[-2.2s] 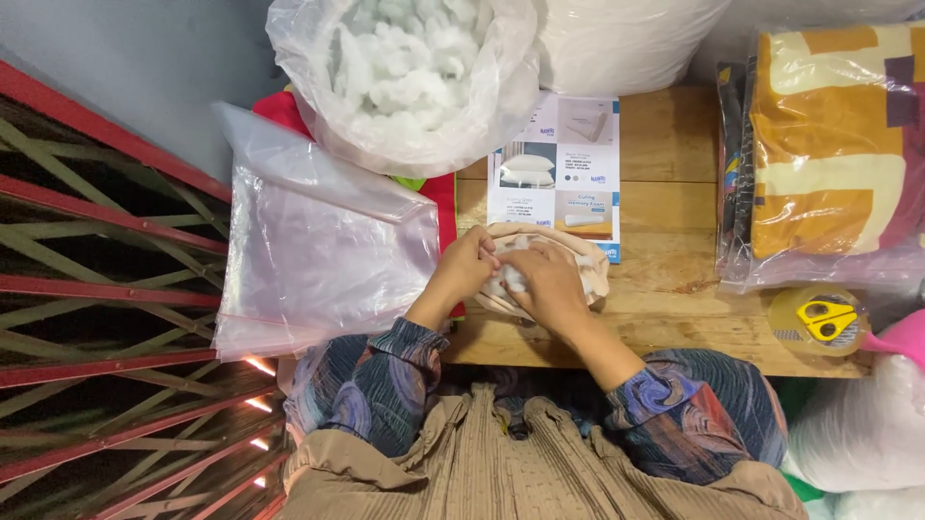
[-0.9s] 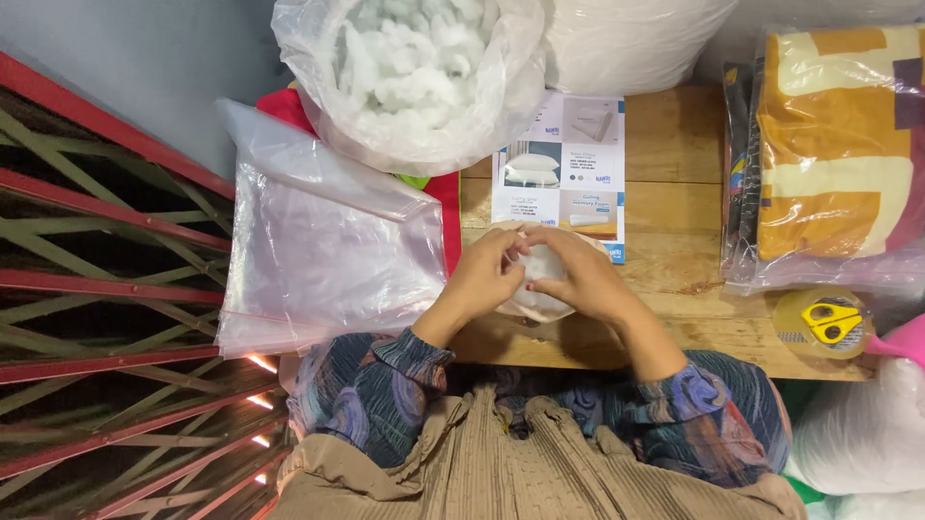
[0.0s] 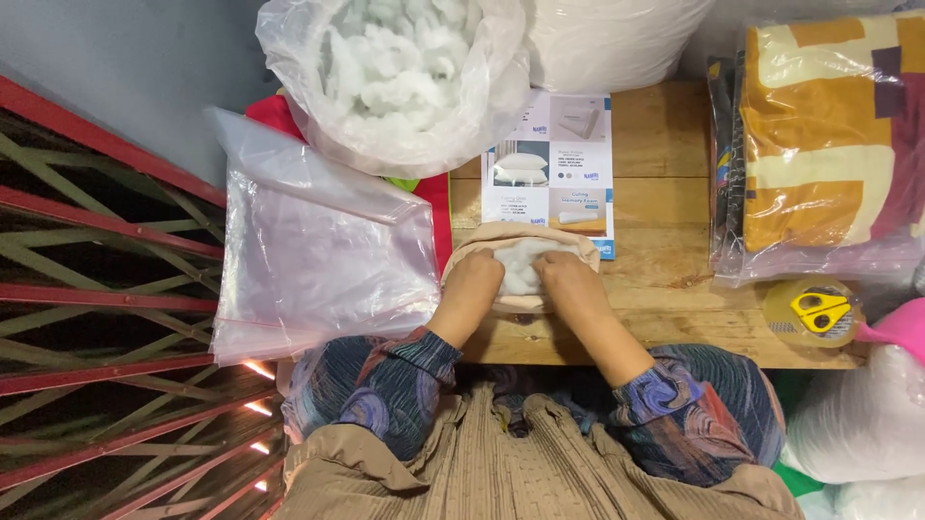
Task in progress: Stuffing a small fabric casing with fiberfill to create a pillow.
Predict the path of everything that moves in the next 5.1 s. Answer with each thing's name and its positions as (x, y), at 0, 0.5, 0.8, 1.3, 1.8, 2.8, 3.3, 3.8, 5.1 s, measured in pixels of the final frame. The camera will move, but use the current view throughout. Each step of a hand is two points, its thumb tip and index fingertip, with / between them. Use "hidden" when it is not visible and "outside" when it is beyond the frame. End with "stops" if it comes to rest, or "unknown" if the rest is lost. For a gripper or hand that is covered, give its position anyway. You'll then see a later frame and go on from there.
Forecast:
left hand: (487, 274)/(490, 277) (521, 270)/(517, 255) (519, 275)/(534, 245) (531, 297)/(526, 283) (492, 268)/(498, 270) (529, 283)/(530, 262) (512, 272)/(519, 256) (536, 280)/(544, 253) (556, 291)/(543, 253)
right hand: (548, 276)/(542, 273) (558, 295)/(555, 250) (552, 285)/(553, 253) (548, 274)/(536, 259) (525, 277)/(522, 271) (544, 279)/(533, 247) (556, 287)/(529, 262) (568, 279)/(546, 264) (586, 274)/(573, 251)

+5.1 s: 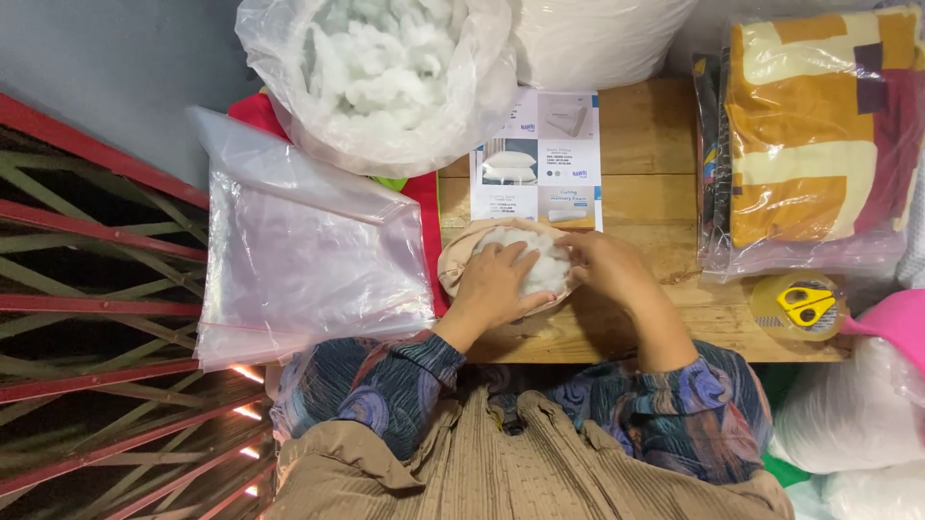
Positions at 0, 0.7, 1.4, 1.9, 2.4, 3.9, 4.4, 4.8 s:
left hand: (548, 292)/(535, 255) (530, 278)/(534, 252) (547, 285)/(544, 250) (536, 278)/(543, 262) (515, 298)/(519, 249) (492, 304)/(502, 260) (525, 293)/(524, 249) (523, 280)/(520, 262)
right hand: (578, 276)/(564, 253) (555, 288)/(543, 258) (580, 285)/(574, 267) (577, 274)/(581, 258) (534, 284)/(517, 271) (522, 281)/(512, 270) (538, 292)/(526, 256) (559, 288)/(542, 234)

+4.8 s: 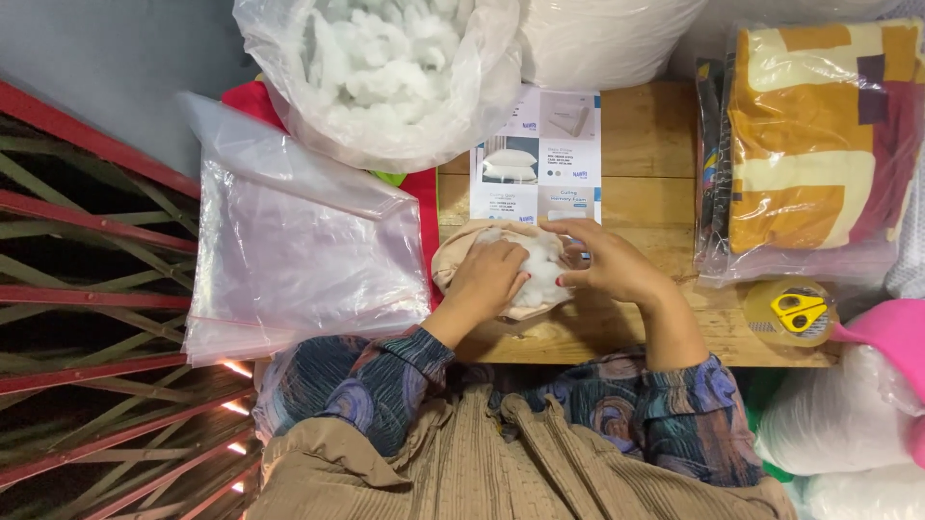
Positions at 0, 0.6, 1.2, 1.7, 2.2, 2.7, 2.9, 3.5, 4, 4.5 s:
left hand: (525, 276)/(523, 257) (540, 308)/(547, 252) (539, 290)/(538, 242) (539, 302)/(545, 266) (541, 264)/(535, 273) (541, 289)/(541, 270) (505, 285)/(509, 264) (479, 275)/(482, 276) (498, 282)/(498, 237) (474, 280)/(480, 257)
right hand: (563, 284)/(547, 230) (558, 276)/(542, 261) (547, 277)/(547, 265) (573, 285)/(570, 261) (595, 263)/(587, 252) (579, 255)/(568, 241) (526, 292)/(522, 257) (545, 282)/(548, 279) (524, 281)/(527, 239) (525, 288)/(524, 268)

